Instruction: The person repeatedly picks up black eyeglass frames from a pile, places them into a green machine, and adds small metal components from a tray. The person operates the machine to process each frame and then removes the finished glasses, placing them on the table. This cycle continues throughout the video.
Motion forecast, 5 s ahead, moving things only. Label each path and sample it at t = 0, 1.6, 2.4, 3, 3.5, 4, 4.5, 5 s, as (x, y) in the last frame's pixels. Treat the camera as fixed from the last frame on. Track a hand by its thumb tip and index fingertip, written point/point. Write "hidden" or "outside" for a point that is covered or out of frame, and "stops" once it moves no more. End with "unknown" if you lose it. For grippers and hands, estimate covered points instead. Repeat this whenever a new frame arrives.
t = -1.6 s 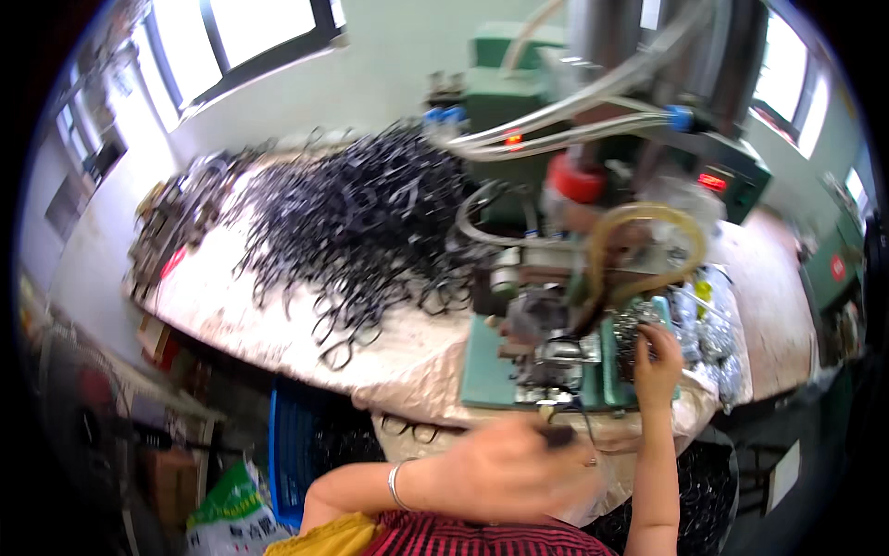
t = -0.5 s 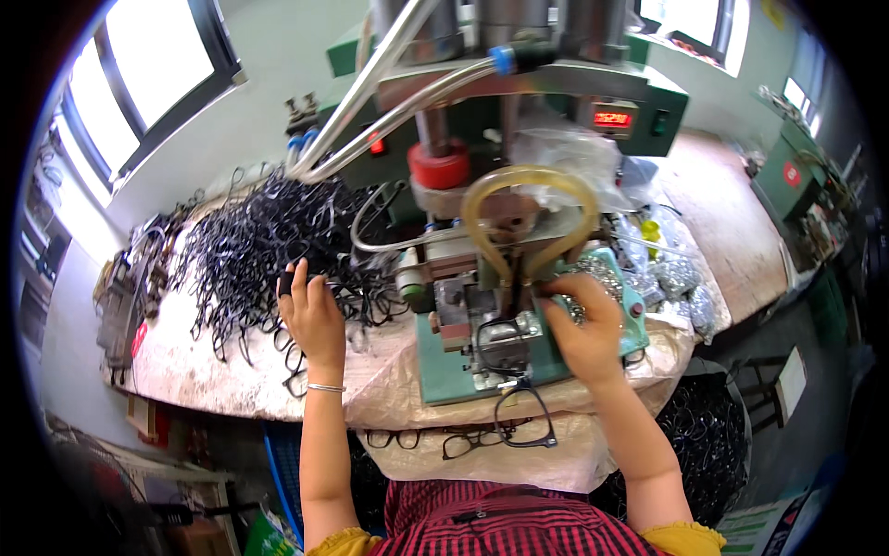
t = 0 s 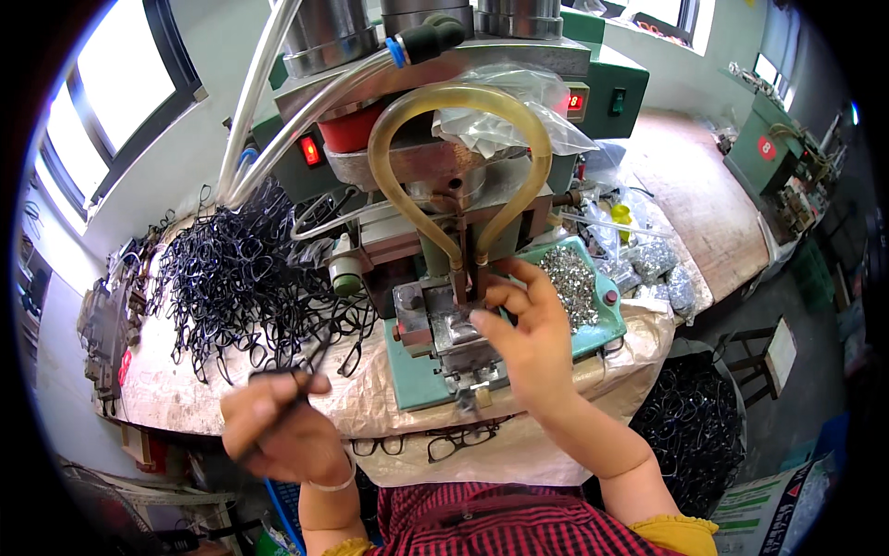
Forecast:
black eyeglass frame: (289, 393) (499, 380) hidden hidden hidden hidden hidden hidden
black eyeglass frame: hidden hidden (280, 323) (479, 381) (481, 385) (481, 385) (481, 385) hidden
black eyeglass frame: hidden (352, 349) (352, 349) (352, 349) (352, 349) (352, 349) (352, 336) (315, 311)
left hand: (265, 442)/(267, 403) (311, 304)/(305, 303) (269, 312)/(302, 306) (480, 357)/(496, 377) outside (364, 533)/(379, 532) (352, 347)/(350, 337) (315, 335)/(325, 317)
right hand: (475, 317)/(494, 262) (594, 308)/(596, 301) (474, 310)/(496, 254) (552, 307)/(555, 297) (589, 279)/(586, 271) (580, 302)/(582, 292) (490, 304)/(502, 280) (472, 322)/(486, 268)

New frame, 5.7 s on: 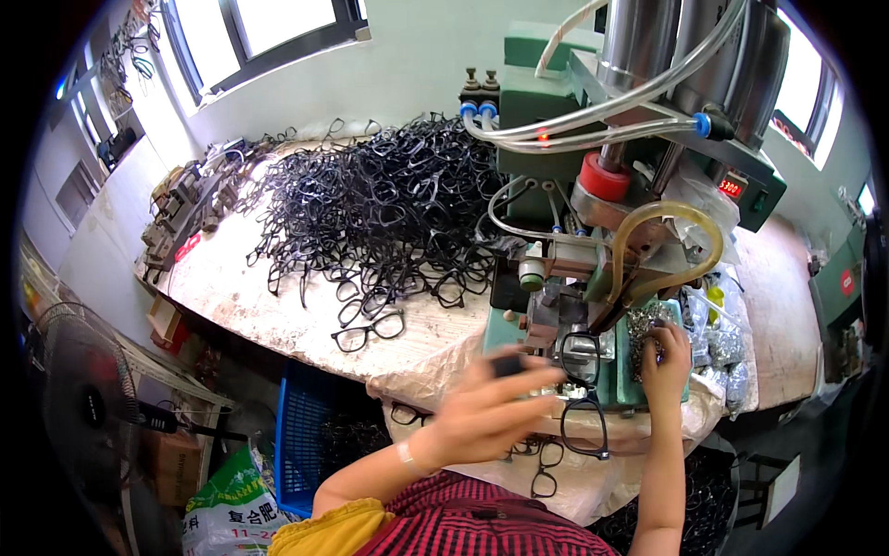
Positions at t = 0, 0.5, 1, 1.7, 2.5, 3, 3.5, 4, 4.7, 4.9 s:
black eyeglass frame: (368, 331) hidden hidden (491, 259) (499, 268) (585, 391) stops
black eyeglass frame: hidden hidden hidden hidden hidden hidden hidden hidden (397, 312) (418, 322)
left hand: (528, 405)/(542, 392) (406, 310)/(399, 300) unknown
right hand: (654, 343)/(655, 337) (619, 313)/(621, 304) (625, 351)/(629, 339) (600, 327)/(621, 293) (586, 331)/(626, 299) (673, 353)/(694, 330) (649, 351)/(653, 347) (651, 338)/(653, 331) (601, 328)/(622, 303) (600, 331)/(624, 301)

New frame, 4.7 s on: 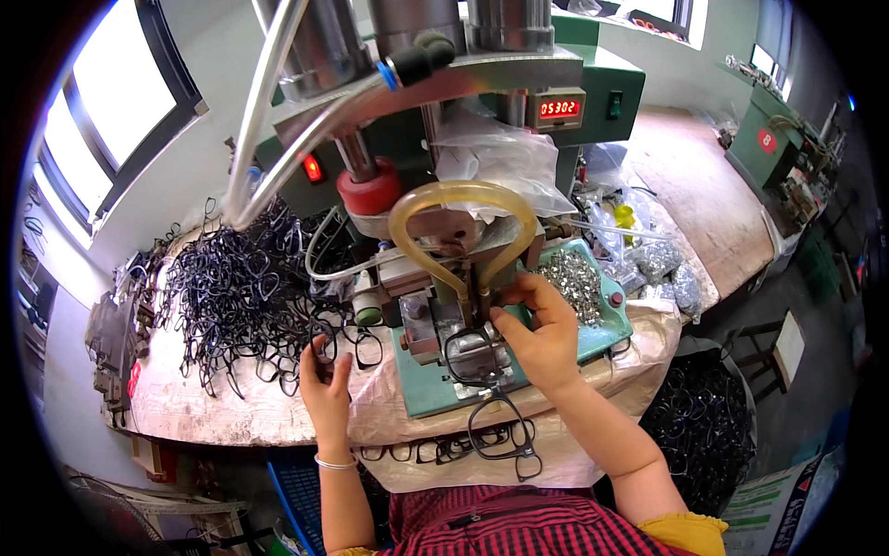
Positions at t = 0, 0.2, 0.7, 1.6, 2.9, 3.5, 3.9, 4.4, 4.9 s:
black eyeglass frame: (320, 364) (331, 371) (492, 387) (520, 382) hidden hidden hidden hidden hidden
black eyeglass frame: hidden hidden hidden hidden (376, 399) (494, 392) stops
left hand: (334, 350)/(327, 340) (311, 349)/(330, 353) (494, 369)/(510, 386) (252, 376)/(247, 369) (375, 422)/(370, 406) (486, 408)/(498, 396) (287, 385)/(285, 376) (348, 342)/(352, 332) (339, 342)/(342, 339)
right hand: (494, 310)/(506, 276) (492, 315)/(507, 273) (562, 298)/(565, 283) (573, 286)/(572, 278) (488, 327)/(499, 282) (553, 300)/(550, 287) (592, 285)/(592, 277) (611, 328)/(614, 320) (494, 312)/(508, 279)

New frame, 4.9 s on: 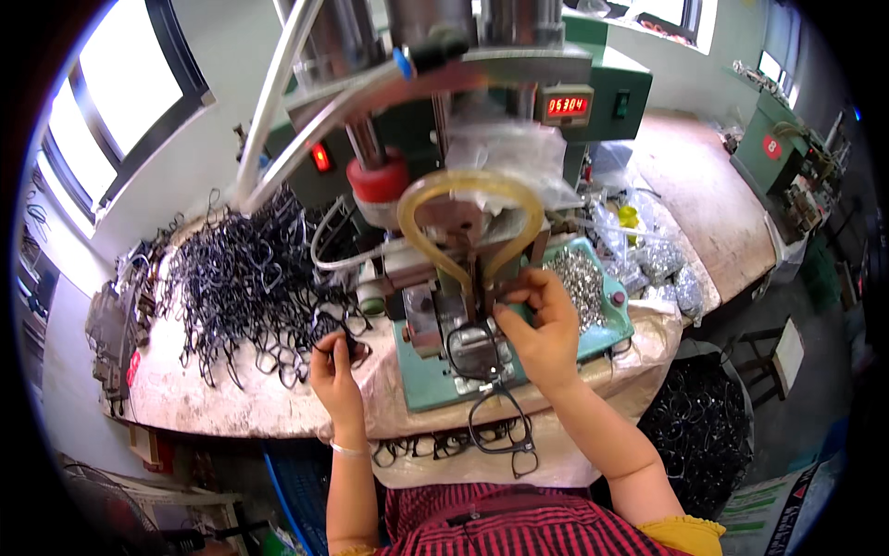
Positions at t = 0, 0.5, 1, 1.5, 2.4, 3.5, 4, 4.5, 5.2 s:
black eyeglass frame: (353, 343) (475, 402) (488, 391) (487, 391) (486, 392) hidden hidden hidden hidden
black eyeglass frame: hidden hidden hidden hidden (355, 336) (497, 376) hidden hidden (482, 393)
left hand: (339, 339)/(343, 336) (469, 418)/(474, 408) (481, 411)/(494, 396) (324, 308)/(307, 308) (357, 343)/(344, 325) (512, 410)/(519, 388) unknown
right hand: (496, 311)/(510, 278) (536, 318)/(537, 290) (543, 277)/(546, 271) (543, 278)/(543, 269) (492, 312)/(505, 286) (585, 312)/(588, 303) (559, 301)/(563, 294) (536, 291)/(536, 281) (491, 315)/(508, 273)

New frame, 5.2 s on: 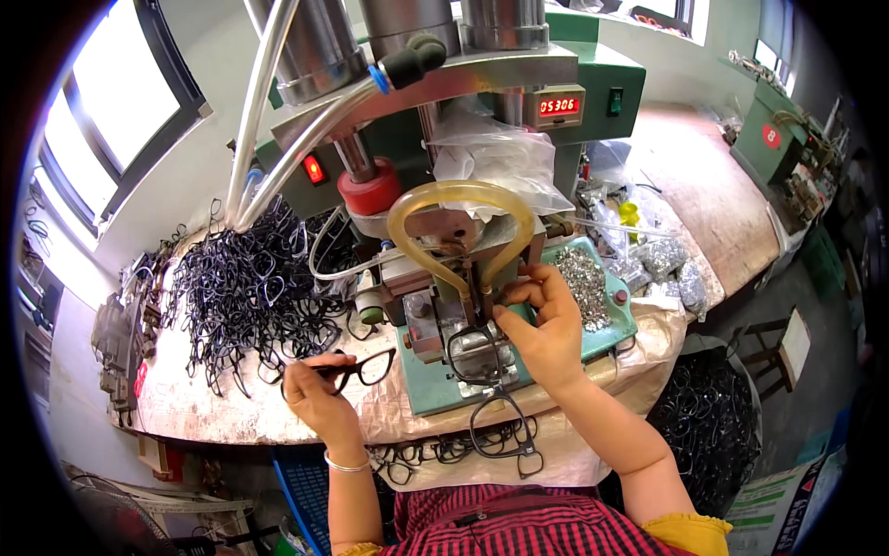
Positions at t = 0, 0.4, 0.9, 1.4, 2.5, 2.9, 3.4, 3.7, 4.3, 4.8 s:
black eyeglass frame: (347, 371) (455, 404) (495, 380) (495, 386) (495, 386) hidden hidden hidden hidden hidden
black eyeglass frame: hidden hidden hidden hidden (317, 368) (377, 389) (351, 359) (317, 306) (496, 392) (498, 391)
left hand: (291, 364)/(320, 379) (485, 412)/(435, 403) (533, 434)/(513, 423) (241, 359)/(237, 348) (326, 370)/(337, 355) (420, 413)/(416, 398) (340, 358)/(343, 341) (341, 313)/(338, 300) (493, 406)/(507, 393) (500, 400)/(511, 385)
right hand: (496, 313)/(512, 271) (513, 326)/(521, 273) (595, 318)/(603, 302) (570, 287)/(571, 280) (563, 283)/(567, 276) (592, 294)/(591, 287) (495, 309)/(501, 285) (485, 319)/(506, 252) (472, 276)/(484, 266) (574, 292)/(575, 287)

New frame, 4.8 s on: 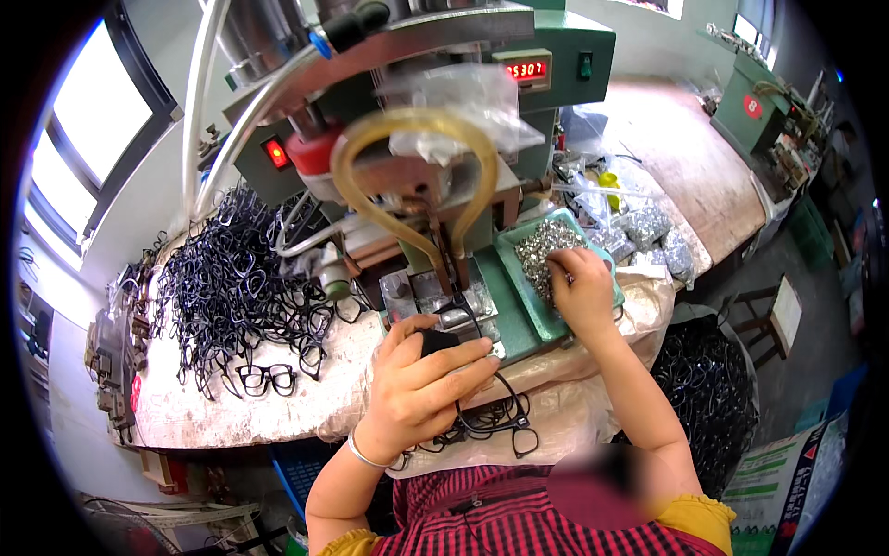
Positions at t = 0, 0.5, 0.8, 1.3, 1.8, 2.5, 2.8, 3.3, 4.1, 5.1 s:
black eyeglass frame: (267, 378) (267, 378) (267, 378) (274, 356) (295, 346) (477, 364) (477, 365) hidden hidden hidden
black eyeglass frame: hidden hidden hidden hidden hidden (274, 369) (274, 369) (274, 369) (481, 361) (499, 352)
left hand: (483, 379)/(493, 364) outside (245, 418)/(237, 404) (264, 363)/(263, 346) (296, 343)/(299, 320) (469, 384)/(492, 363) (472, 381)/(490, 364) (362, 411)/(363, 377) (460, 393)/(483, 378) (286, 331)/(291, 325)
right hand: (554, 265)/(555, 260) (552, 261)/(552, 253) (517, 261)/(517, 252) (558, 257)/(555, 250) (471, 290)/(488, 229) (555, 271)/(559, 259) (572, 297)/(575, 293) (606, 246)/(606, 243) (585, 243)/(586, 236) (548, 257)/(549, 248)

